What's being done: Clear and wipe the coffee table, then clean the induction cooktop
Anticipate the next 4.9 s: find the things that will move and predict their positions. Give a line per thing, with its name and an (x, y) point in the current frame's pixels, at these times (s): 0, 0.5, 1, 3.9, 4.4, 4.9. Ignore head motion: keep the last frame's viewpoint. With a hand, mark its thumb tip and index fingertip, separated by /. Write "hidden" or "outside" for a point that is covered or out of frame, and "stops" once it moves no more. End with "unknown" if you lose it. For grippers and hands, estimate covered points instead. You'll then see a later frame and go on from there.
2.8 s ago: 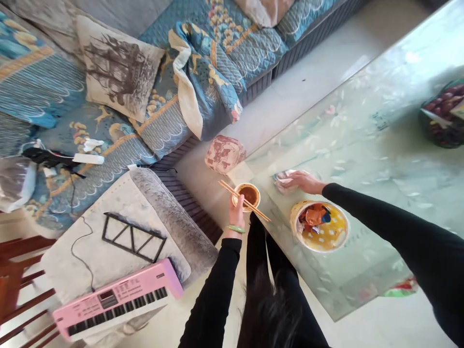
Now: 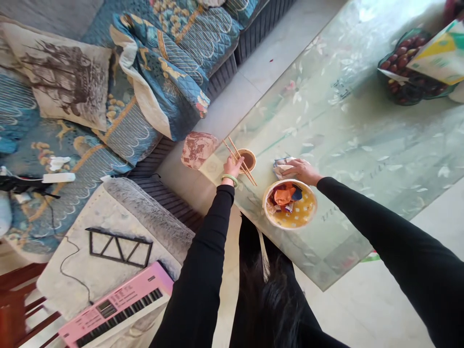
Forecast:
large paper bowl with wrappers: (290, 204) (271, 223) (257, 237) (242, 230) (243, 228) (238, 224)
white wiping cloth: (286, 167) (287, 166) hidden (252, 228) (308, 252) (248, 216)

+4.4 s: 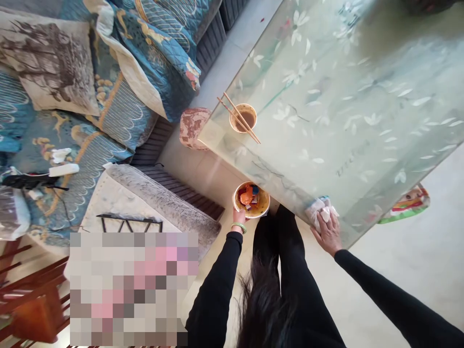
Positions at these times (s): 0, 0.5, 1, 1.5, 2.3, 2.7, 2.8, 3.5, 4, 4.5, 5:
large paper bowl with wrappers: (251, 200) (244, 197) (242, 193) (240, 191) (237, 186) (235, 184) (234, 186) (242, 194) (244, 197) (247, 199) (250, 206)
white wiping cloth: (322, 212) (254, 181) (289, 188) (290, 193) (273, 179) (226, 149) (235, 163) (271, 190) (284, 173) (339, 124) (369, 197)
left hand: (248, 205)/(241, 200) (244, 202)/(238, 198) (241, 201)/(236, 198) (240, 198)/(233, 195) (234, 192)/(230, 190) (231, 192)/(227, 189) (232, 193)/(227, 190) (241, 201)/(236, 197) (243, 206)/(238, 201) (244, 209)/(241, 203) (247, 215)/(242, 209)
right hand: (313, 226)/(316, 211) (253, 191)/(246, 185) (284, 205)/(283, 192) (292, 203)/(282, 194) (272, 188)/(263, 180) (230, 165)/(221, 156) (242, 173)/(232, 166) (280, 198)/(271, 189) (292, 182)/(285, 171) (330, 139)/(334, 124) (360, 206)/(366, 195)

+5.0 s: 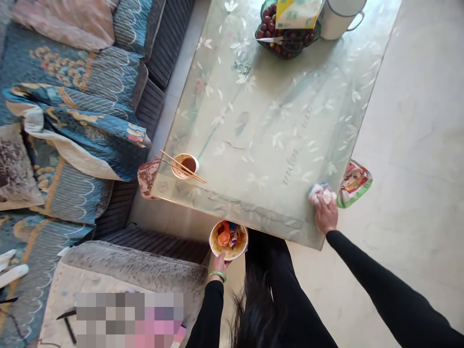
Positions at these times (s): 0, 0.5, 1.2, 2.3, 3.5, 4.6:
large paper bowl with wrappers: (228, 239) (227, 236) hidden (174, 216) (158, 211) (143, 167)
white wiping cloth: (321, 195) (296, 116) (225, 216) (170, 187) (170, 179) (169, 172)
right hand: (318, 206)/(319, 194) (288, 127)/(294, 120) (231, 222)/(222, 219) (167, 201)/(158, 190) (172, 193)/(167, 182) (159, 179)/(166, 169)

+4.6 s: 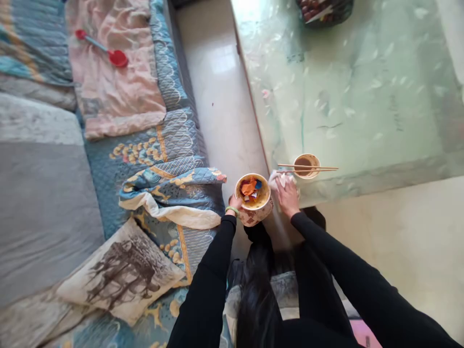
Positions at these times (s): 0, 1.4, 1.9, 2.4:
large paper bowl with wrappers: (252, 191) hidden hidden (239, 131)

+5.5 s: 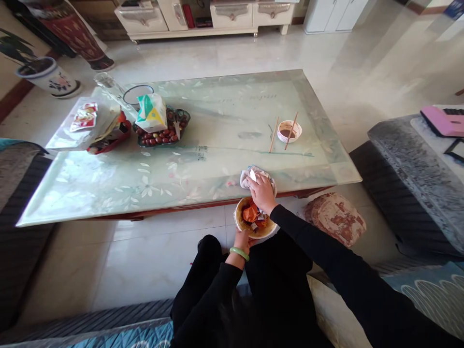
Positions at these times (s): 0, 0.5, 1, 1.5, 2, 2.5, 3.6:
large paper bowl with wrappers: (256, 217) (228, 221) (209, 225) (202, 227) (187, 228) (159, 233) (150, 234)
white wiping cloth: (256, 179) (262, 171) (261, 177) (202, 191) (199, 151) (217, 177) (171, 183)
left hand: (255, 223)/(248, 217) (227, 233)/(217, 225) (211, 236)/(203, 230) (203, 239)/(197, 232) (185, 239)/(181, 233) (159, 245)/(156, 240) (149, 239)/(145, 237)
right hand: (253, 185)/(248, 176) (255, 177)/(255, 168) (256, 177)/(251, 170) (197, 198)/(189, 197) (192, 155)/(192, 152) (215, 179)/(208, 176) (160, 188)/(158, 185)

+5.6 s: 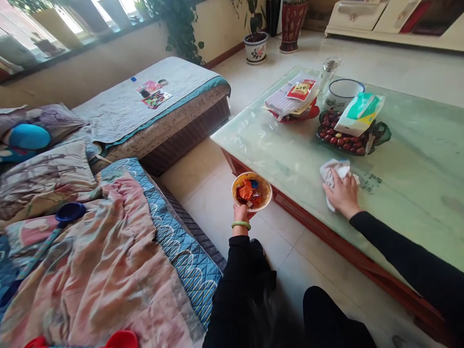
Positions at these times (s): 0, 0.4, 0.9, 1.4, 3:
large paper bowl with wrappers: hidden (250, 191) (248, 191) (248, 190) (238, 180)
white wiping cloth: (336, 176) (280, 139) (291, 146) (293, 152) hidden
right hand: (324, 184)/(332, 170) (275, 147)/(275, 139) (290, 148)/(289, 143) (294, 156)/(289, 149) unknown

